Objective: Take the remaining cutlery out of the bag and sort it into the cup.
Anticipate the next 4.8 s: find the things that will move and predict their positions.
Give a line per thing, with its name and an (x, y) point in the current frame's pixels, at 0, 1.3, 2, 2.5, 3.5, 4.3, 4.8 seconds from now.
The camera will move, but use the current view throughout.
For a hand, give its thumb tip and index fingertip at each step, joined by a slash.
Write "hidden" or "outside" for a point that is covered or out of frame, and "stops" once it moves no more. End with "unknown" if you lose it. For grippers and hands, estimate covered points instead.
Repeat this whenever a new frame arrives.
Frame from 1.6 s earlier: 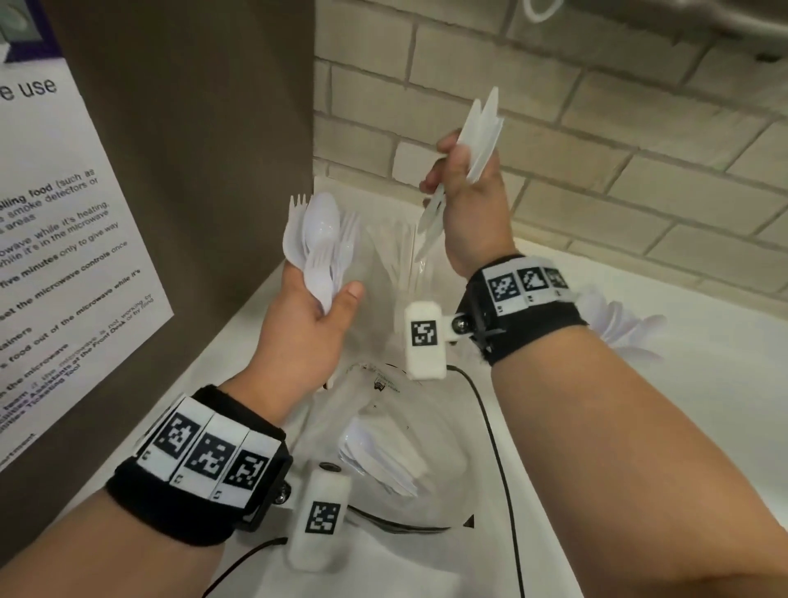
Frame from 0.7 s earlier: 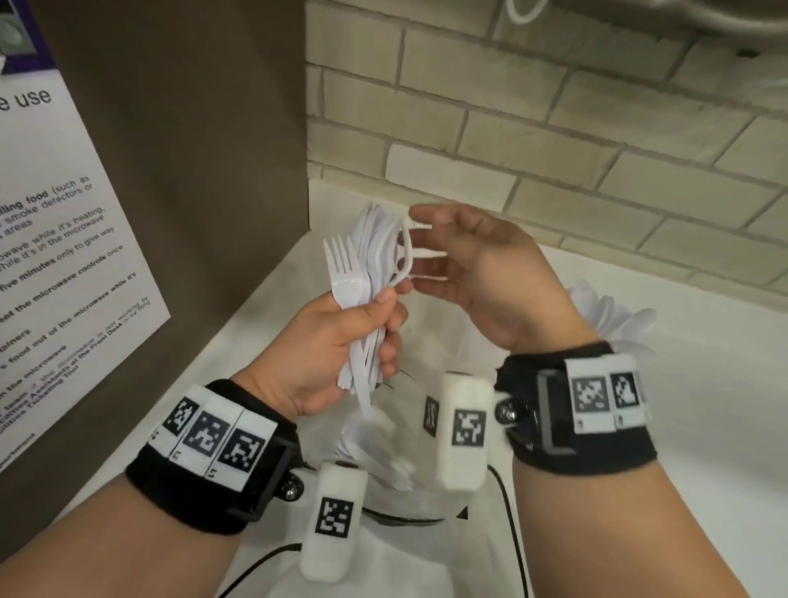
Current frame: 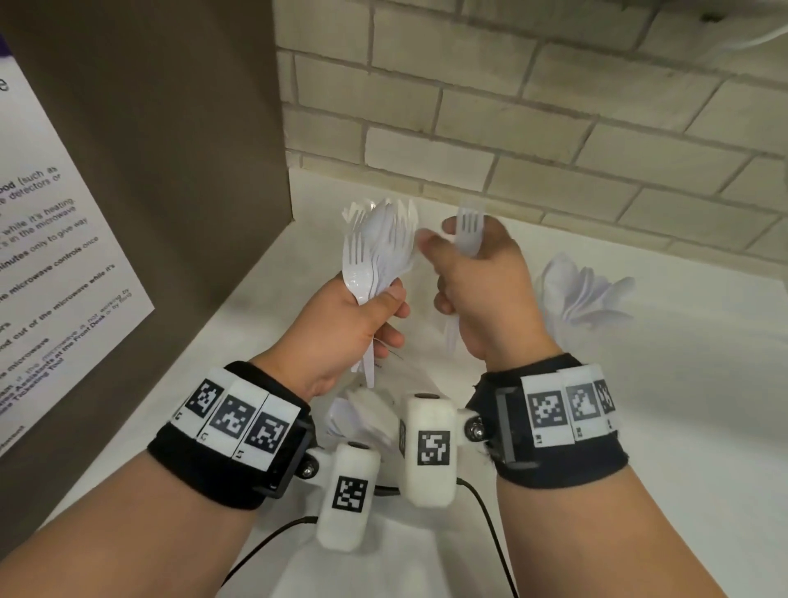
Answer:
bunch of white plastic cutlery, mostly spoons: (373, 271) (387, 288) (400, 276) (385, 278) (380, 283) (386, 271) (378, 271)
bunch of white plastic forks: (465, 253) (435, 263) (471, 256) (487, 250) (472, 272) (580, 183) (506, 235)
left hand: (400, 283)/(406, 287) (418, 303)/(420, 305) (422, 290)/(421, 288) (414, 282)/(426, 311) (408, 286)/(435, 299) (414, 268)/(429, 290) (405, 267)/(419, 287)
right hand: (424, 229)/(442, 230) (393, 284)/(398, 248) (455, 227)/(463, 219) (441, 242)/(453, 229) (421, 269)/(421, 278) (550, 190)/(572, 152) (460, 229)/(499, 198)

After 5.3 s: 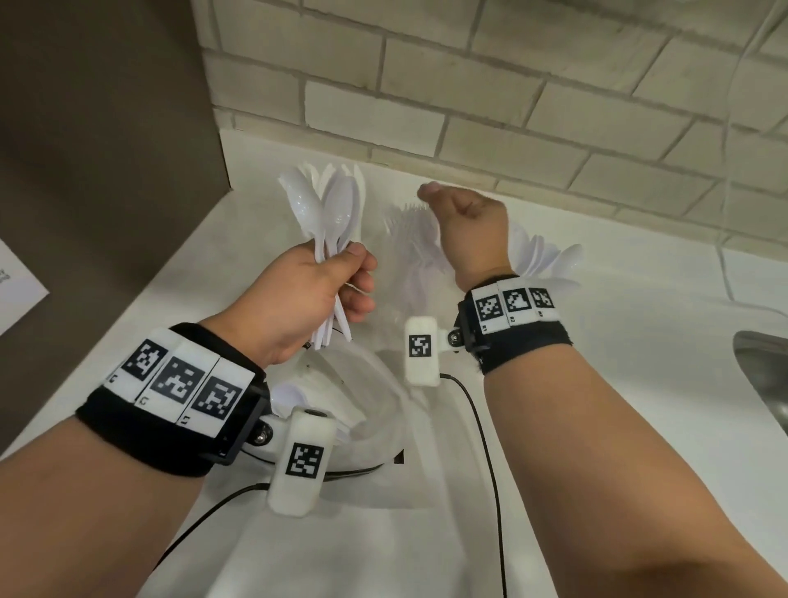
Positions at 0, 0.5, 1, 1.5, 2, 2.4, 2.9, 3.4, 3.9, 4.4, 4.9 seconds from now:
translucent plastic zip bag: (347, 413) (347, 413) (347, 413) (377, 399) (371, 398) (341, 405) (338, 414) (337, 415) (344, 417) (286, 434) (286, 434)
bunch of white plastic cutlery, mostly spoons: (327, 244) (360, 253) (514, 209) (510, 259) hidden hidden hidden hidden hidden hidden hidden
handful of white plastic cutlery, mostly spoons: (314, 397) (314, 397) (314, 397) (314, 397) (314, 397) (314, 397) (340, 414) (330, 417) (419, 265) (370, 153) (348, 205)
left hand: (359, 244)/(373, 267) (403, 315)/(379, 316) (333, 402)/(344, 378) (343, 356)/(376, 330) (329, 349)/(388, 317) (310, 370)/(330, 343) (288, 454)/(344, 349) (294, 435)/(339, 349) (315, 384)/(331, 354) (312, 269)/(360, 299) (283, 240)/(354, 259)
right hand: (430, 194)/(418, 194) (346, 218)/(346, 177) (545, 153)/(548, 126) (533, 231)/(524, 227) (435, 284)/(406, 286) (379, 460)/(369, 389) (359, 431)/(375, 396) (368, 428)/(374, 417) (378, 268)/(389, 264) (318, 177)/(340, 160) (292, 249)/(301, 246)

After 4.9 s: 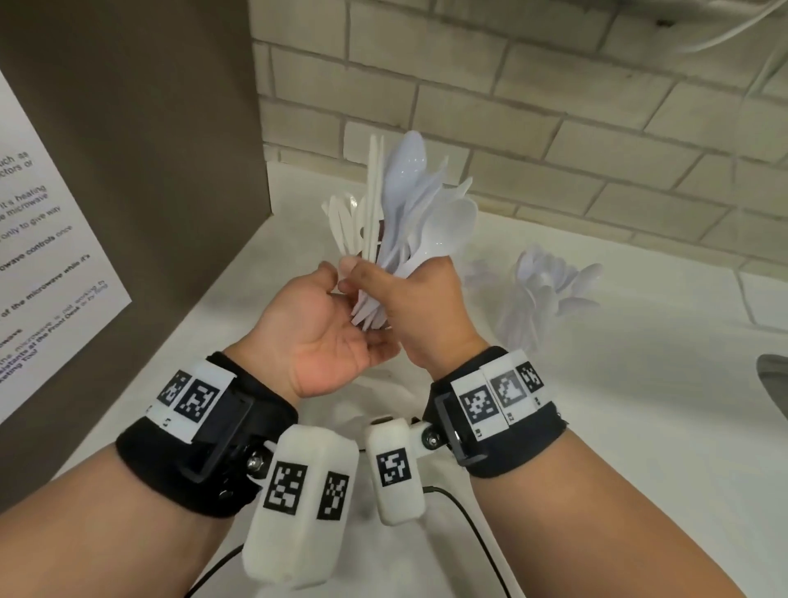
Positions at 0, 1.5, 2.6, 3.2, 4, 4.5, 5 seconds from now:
handful of white plastic cutlery, mostly spoons: (404, 228) (362, 231) (328, 272) (330, 270) (327, 257) (332, 246) (333, 244)
few white plastic knives: hidden hidden (375, 265) (411, 244) (388, 228) (402, 229) (433, 191)
left hand: (333, 258)/(392, 276) (421, 282)/(412, 258) (374, 275)/(393, 284) (376, 280)/(388, 277) (379, 287)/(375, 271) (369, 277)/(349, 251) (367, 278)/(350, 274)
right hand: (346, 265)/(353, 262) (350, 319)/(354, 335) (368, 238)/(384, 237) (370, 238)/(375, 256) (313, 251)/(350, 249) (342, 242)/(373, 261) (421, 164)/(414, 176)

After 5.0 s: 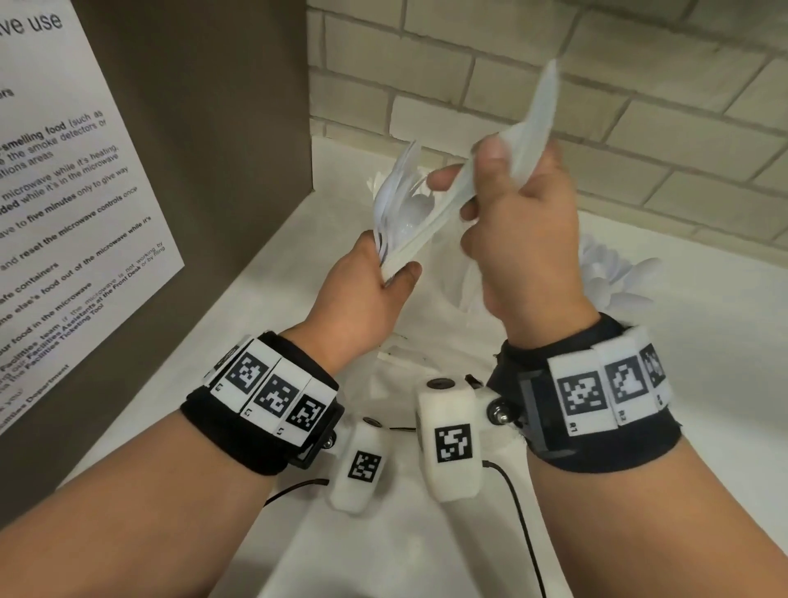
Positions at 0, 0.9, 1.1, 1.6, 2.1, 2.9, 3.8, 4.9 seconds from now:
handful of white plastic cutlery, mostly spoons: (396, 216) (333, 230) (338, 236) (366, 242) (399, 257) (400, 271) (403, 244) (398, 257)
few white plastic knives: (499, 166) (496, 118) (461, 136) hidden hidden hidden hidden hidden
single white plastic fork: hidden hidden hidden hidden hidden (443, 224) (472, 258) (484, 260)
left hand: (415, 257)/(396, 252) (362, 230)/(364, 242) (365, 238)/(368, 248) (398, 246)/(408, 250) (425, 244)/(437, 264) (421, 265)/(448, 269) (417, 269)/(399, 254) (431, 297)/(431, 302)
right hand: (488, 136)/(480, 149) (496, 90)/(484, 79) (463, 118)/(456, 107) (442, 129)/(436, 124) (430, 241)/(426, 213) (457, 205)/(452, 195) (403, 236)/(432, 228) (401, 287)/(441, 199)

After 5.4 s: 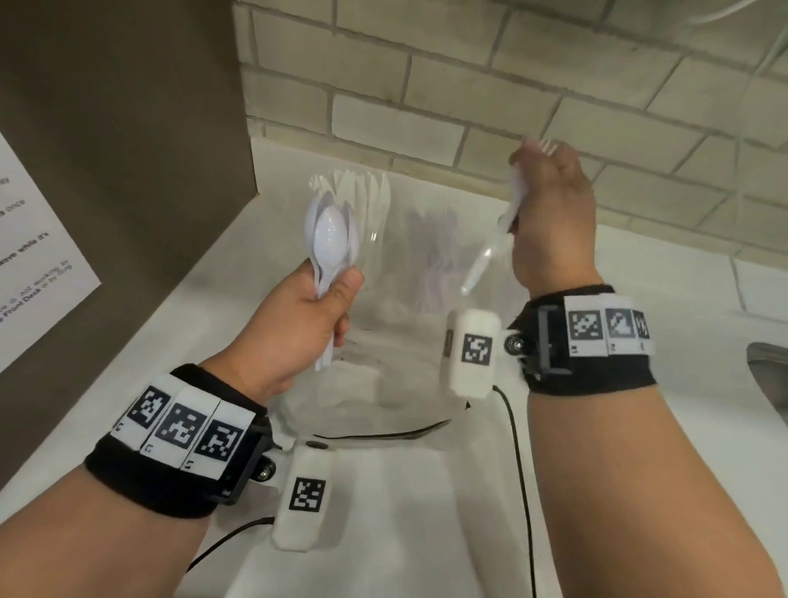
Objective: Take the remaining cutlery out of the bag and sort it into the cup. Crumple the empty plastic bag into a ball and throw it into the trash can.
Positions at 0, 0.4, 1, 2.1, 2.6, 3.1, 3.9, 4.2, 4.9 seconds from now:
translucent plastic zip bag: (369, 388) (369, 388) (369, 388) (438, 406) (415, 389) (375, 326) (407, 332) (382, 343) (381, 359)
handful of white plastic cutlery, mostly spoons: (329, 259) (338, 265) (375, 264) (581, 241) (528, 273) hidden hidden hidden hidden
single white plastic fork: (507, 219) (482, 217) hidden hidden hidden hidden hidden hidden hidden
left hand: (355, 264)/(360, 279) (363, 271)/(368, 285) (412, 292)/(398, 307) (410, 429)/(425, 387) (379, 411)/(395, 377) (342, 313)/(363, 326) (335, 354)/(318, 289) (299, 307)/(292, 241) (317, 352)/(312, 315)
right hand: (536, 148)/(515, 170) (502, 187)/(491, 177) (354, 255)/(388, 160) (580, 229)/(586, 208) (537, 244)/(544, 225) (408, 302)/(402, 319) (503, 285)/(483, 328) (498, 293)/(481, 323) (450, 373)/(449, 324)

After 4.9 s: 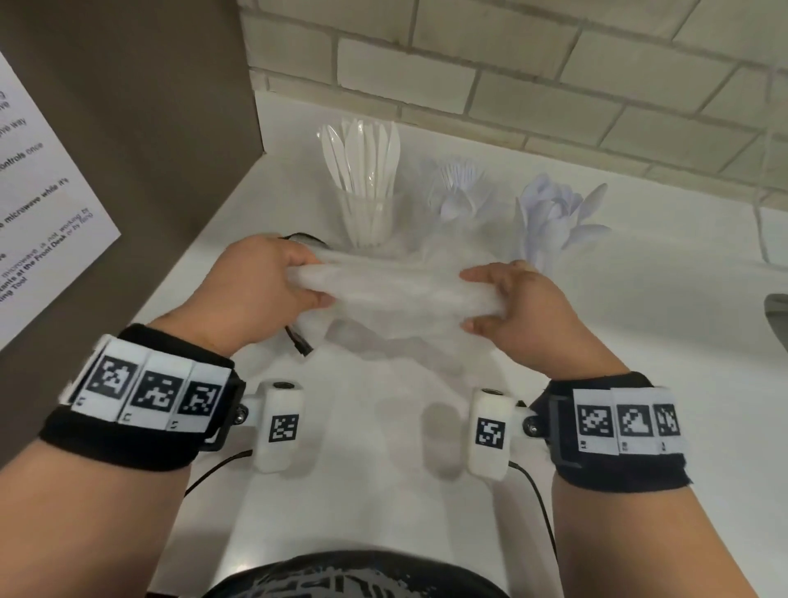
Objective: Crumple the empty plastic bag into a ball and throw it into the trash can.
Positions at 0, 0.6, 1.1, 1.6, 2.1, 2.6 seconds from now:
translucent plastic zip bag: (396, 293) (418, 268) (402, 226) (409, 241) (382, 241) (383, 261)
left hand: (333, 297)/(326, 263) (365, 296)/(385, 258) (400, 249)/(393, 257) (403, 219)/(406, 216) (375, 214)/(376, 226) (369, 254)/(384, 226)
right hand: (463, 318)/(462, 271) (454, 256)/(480, 258) (407, 264)/(417, 262) (434, 248)/(420, 233) (391, 267)/(403, 212) (389, 270)/(405, 284)

